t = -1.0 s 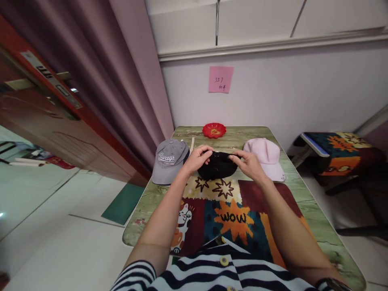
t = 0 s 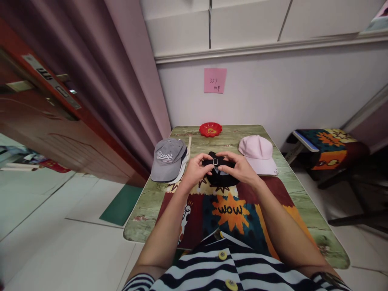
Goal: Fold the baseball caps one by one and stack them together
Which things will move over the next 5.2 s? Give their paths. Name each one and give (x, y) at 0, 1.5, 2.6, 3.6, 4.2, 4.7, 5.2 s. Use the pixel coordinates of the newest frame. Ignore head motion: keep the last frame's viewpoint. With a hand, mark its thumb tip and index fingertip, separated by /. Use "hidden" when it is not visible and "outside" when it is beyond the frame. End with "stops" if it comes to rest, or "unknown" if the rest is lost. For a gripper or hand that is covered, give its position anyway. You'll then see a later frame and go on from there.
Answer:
black baseball cap: (221, 171) (218, 174) (219, 171) (222, 177) (272, 115) (263, 145) (259, 153)
left hand: (216, 166)/(212, 161) (211, 164)/(212, 158) (196, 174)/(200, 158) (204, 167)/(210, 162) (216, 178)/(216, 178) stops
right hand: (219, 166)/(216, 157) (217, 167)/(211, 160) (245, 177)/(238, 157) (245, 164)/(242, 161) (275, 139)/(277, 136) (277, 155)/(278, 152) (275, 163)/(281, 161)

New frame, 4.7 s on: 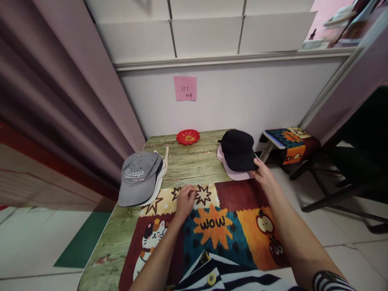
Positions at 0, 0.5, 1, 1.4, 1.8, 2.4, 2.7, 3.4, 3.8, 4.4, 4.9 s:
black baseball cap: (238, 150) (236, 158) (238, 158) (242, 162) stops
gray "Always" baseball cap: (139, 177) (139, 177) (139, 177) (139, 177) (144, 178) (136, 169) (175, 177) (199, 168) (196, 182) (198, 187) (199, 189)
left hand: (194, 191)/(196, 193) (194, 191)/(196, 193) (195, 193)/(197, 194) (180, 189)/(178, 185) (138, 164)/(133, 162) (124, 156)/(124, 157) (167, 166)/(163, 168) (184, 164)/(183, 158) (183, 173)/(186, 172) (189, 176)/(189, 174) (191, 176)/(192, 174)
right hand: (252, 159)/(252, 156) (252, 166)/(256, 163) (235, 172)/(254, 163) (221, 176)/(231, 163) (197, 172)/(200, 165) (196, 162)/(196, 161) (201, 156)/(194, 158) (214, 158)/(213, 151) (205, 166)/(207, 169) (197, 171)/(199, 174) (193, 172)/(198, 177)

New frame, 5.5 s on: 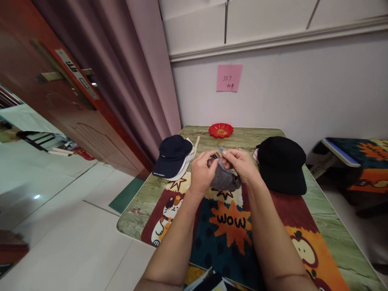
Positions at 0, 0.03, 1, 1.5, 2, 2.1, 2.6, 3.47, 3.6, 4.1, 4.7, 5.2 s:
left hand: (218, 160)/(220, 154) (218, 160)/(219, 154) (220, 160)/(217, 153) (221, 164)/(220, 157) (219, 162)/(215, 162) (219, 160)/(216, 163) (207, 155)/(205, 159) (223, 165)/(218, 159) (223, 165)/(218, 160) (222, 164)/(220, 159) (224, 164)/(220, 159) (219, 165)/(221, 161)
right hand: (221, 151)/(222, 158) (222, 150)/(222, 158) (222, 157)/(224, 163) (221, 159)/(224, 166) (217, 164)/(214, 160) (217, 163)/(215, 161) (218, 167)/(217, 164) (222, 154)/(222, 162) (223, 154)/(222, 162) (225, 150)/(224, 153) (223, 153)/(227, 158) (225, 158)/(226, 161)

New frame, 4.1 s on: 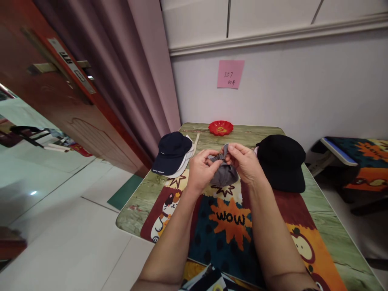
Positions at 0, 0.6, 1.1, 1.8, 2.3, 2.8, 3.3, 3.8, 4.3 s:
left hand: (223, 161)/(220, 157) (225, 161)/(221, 157) (219, 163)/(222, 158) (220, 165)/(224, 161) (218, 161)/(216, 157) (220, 163)/(215, 158) (216, 159)/(209, 151) (208, 162)/(204, 151) (218, 158)/(212, 161)
right hand: (227, 148)/(225, 150) (224, 151)/(227, 156) (226, 156)/(226, 159) (224, 159)/(225, 162) (219, 166)/(217, 151) (221, 164)/(215, 158) (220, 163)/(216, 159) (219, 162)/(217, 157) (216, 163)/(213, 156)

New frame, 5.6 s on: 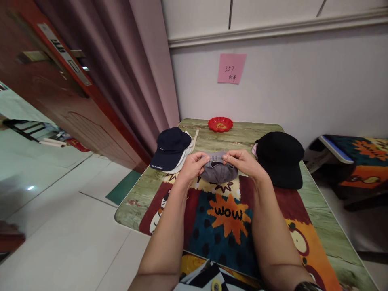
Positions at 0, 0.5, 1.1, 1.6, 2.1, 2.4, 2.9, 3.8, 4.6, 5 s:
gray "Always" baseball cap: (218, 170) (217, 168) (223, 180) (207, 170) (222, 154) (301, 87) (277, 148) (276, 147) (274, 142) (273, 140)
navy baseball cap: (170, 148) (170, 148) (170, 148) (170, 148) (170, 148) (170, 148) (170, 148) (170, 148) (174, 148) (175, 132)
left hand: (214, 156)/(210, 160) (211, 154)/(209, 157) (193, 156)/(204, 160) (184, 141)/(196, 139) (194, 148)/(208, 154) (216, 179)/(213, 183) (213, 180)/(213, 183) (212, 182)/(213, 186) (165, 136)/(163, 136) (165, 121)/(162, 122)
right hand: (223, 157)/(226, 165) (224, 164)/(221, 165) (246, 139)/(223, 144) (249, 139)/(223, 141) (236, 169)/(235, 164) (324, 112)/(320, 110) (293, 166)/(297, 168) (263, 161)/(298, 156) (265, 162)/(289, 149) (233, 148)/(236, 142)

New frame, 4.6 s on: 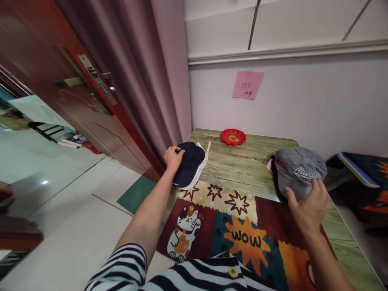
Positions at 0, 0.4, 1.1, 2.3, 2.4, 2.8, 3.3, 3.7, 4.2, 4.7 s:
navy baseball cap: (189, 162) (196, 154) (242, 185) (234, 186) (234, 186) (233, 185) (232, 182) (234, 184) stops
left hand: (182, 151)/(180, 151) (191, 145)/(187, 146) (223, 159)/(226, 170) (233, 166)/(226, 167) (233, 166)/(227, 170) (231, 165)/(227, 167) (226, 165)/(225, 166) (230, 166)/(227, 167) (232, 168)/(229, 169) (234, 171)/(231, 172)
right hand: (288, 188)/(315, 177) (257, 175)/(257, 166) (258, 147)/(247, 149) (235, 163)/(235, 170) (233, 164)/(234, 170) (237, 163)/(234, 166) (240, 168)/(235, 169) (239, 169)/(237, 173) (237, 171)/(236, 176) (240, 173)/(239, 176)

